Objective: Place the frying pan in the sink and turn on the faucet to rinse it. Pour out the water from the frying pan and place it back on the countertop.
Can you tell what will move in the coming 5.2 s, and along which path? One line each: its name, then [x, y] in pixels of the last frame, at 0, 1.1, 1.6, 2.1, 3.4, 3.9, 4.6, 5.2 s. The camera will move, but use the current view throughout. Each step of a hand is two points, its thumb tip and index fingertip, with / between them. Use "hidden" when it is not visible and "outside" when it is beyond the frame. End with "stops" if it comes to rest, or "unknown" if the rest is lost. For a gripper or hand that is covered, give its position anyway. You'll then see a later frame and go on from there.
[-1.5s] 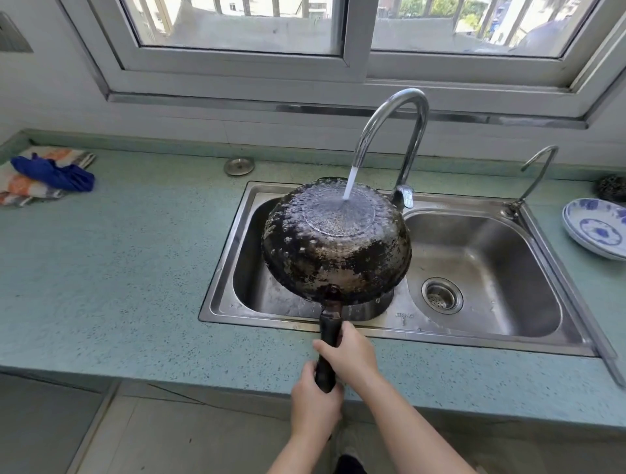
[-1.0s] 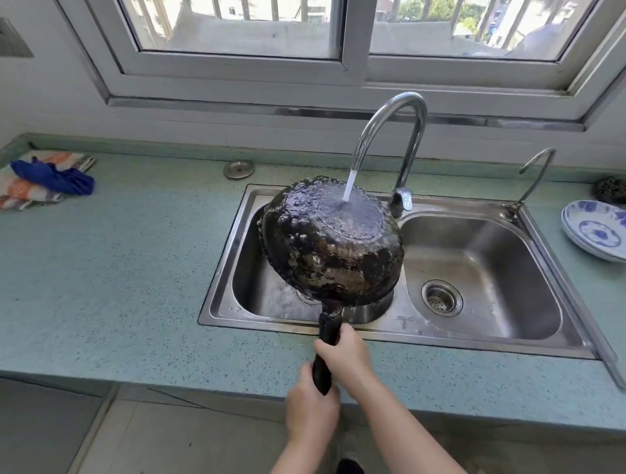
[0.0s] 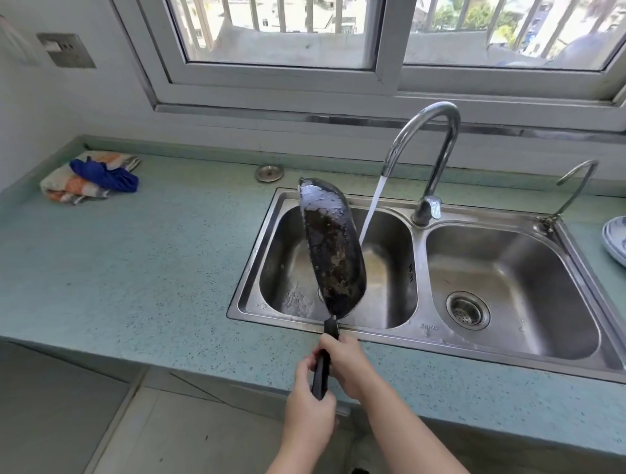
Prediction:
black frying pan: [333, 248] [369, 245] [339, 259] [335, 263] stops
left hand: [327, 395]/[325, 359] [343, 379]/[338, 335] [323, 391]/[317, 342] [329, 388]/[319, 347] [409, 290]/[400, 287] [407, 299]/[395, 294] [338, 346]/[333, 322] [331, 384]/[321, 377]
right hand: [319, 346]/[318, 349] [329, 328]/[322, 335] [313, 340]/[302, 351] [324, 352]/[327, 358] [428, 250]/[430, 221] [419, 262]/[427, 234] [378, 324]/[381, 307] [326, 364]/[331, 352]

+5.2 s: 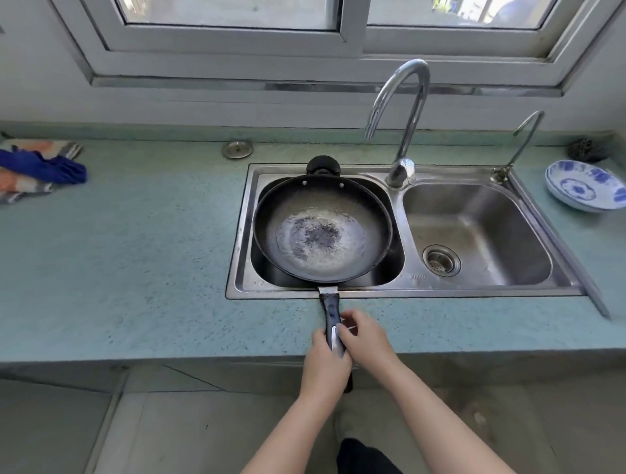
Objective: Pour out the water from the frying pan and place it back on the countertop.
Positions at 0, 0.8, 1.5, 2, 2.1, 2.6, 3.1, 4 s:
black frying pan: [323, 231] [326, 228] [330, 221] [329, 221] [329, 217] [331, 210] [328, 211] [315, 213]
left hand: [348, 340]/[336, 336] [353, 346]/[345, 329] [332, 357]/[332, 340] [319, 347]/[322, 324] [314, 348]/[323, 332] [325, 356]/[328, 341] [325, 358]/[328, 343] [325, 356]/[322, 348]
right hand: [338, 324]/[339, 313] [315, 329]/[321, 328] [314, 310]/[307, 314] [308, 310]/[303, 317] [305, 309]/[302, 316] [307, 307]/[310, 310] [304, 309]/[308, 313] [300, 312]/[308, 315]

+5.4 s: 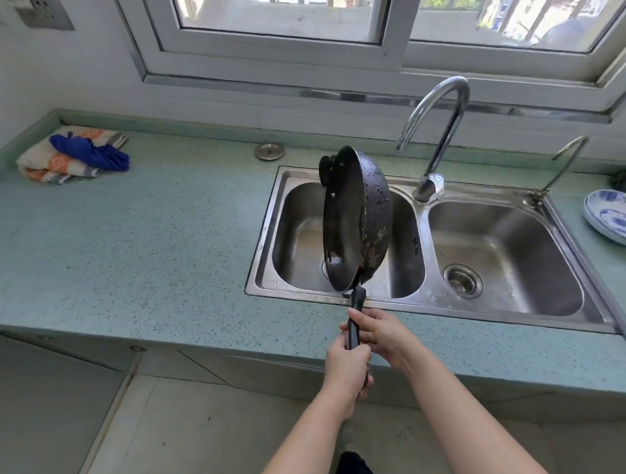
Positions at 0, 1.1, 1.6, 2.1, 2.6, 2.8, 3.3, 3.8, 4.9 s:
black frying pan: [356, 221] [364, 237] [368, 236] [338, 231] [247, 223] [172, 251] outside hidden hidden
left hand: [365, 354]/[371, 345] [413, 352]/[394, 339] [408, 349]/[387, 336] [384, 352]/[366, 349] [319, 357]/[306, 372] [269, 389]/[249, 414] outside outside outside
right hand: [347, 311]/[345, 318] [378, 326]/[380, 328] [367, 328]/[379, 325] [345, 332]/[349, 330] [272, 340]/[290, 334] [220, 372]/[242, 358] outside outside outside

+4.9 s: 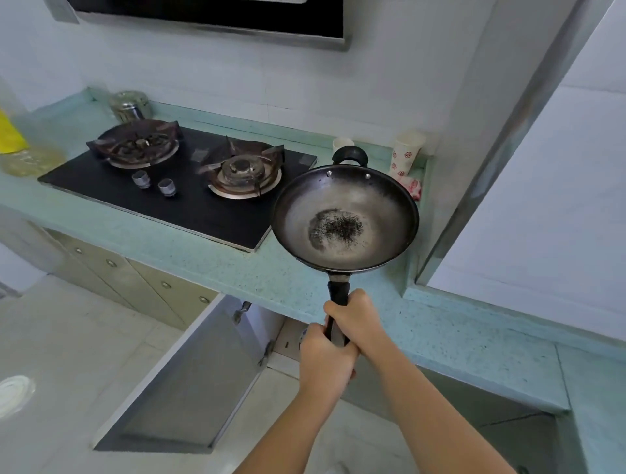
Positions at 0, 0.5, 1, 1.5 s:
black frying pan: [344, 220] [353, 199] [356, 193] [357, 194]
left hand: [354, 337]/[344, 339] [379, 295]/[369, 294] [397, 285]/[384, 283] [406, 293]/[387, 284]
right hand: [327, 311]/[334, 315] [350, 274]/[356, 282] [360, 263]/[372, 262] [369, 260]/[375, 259]

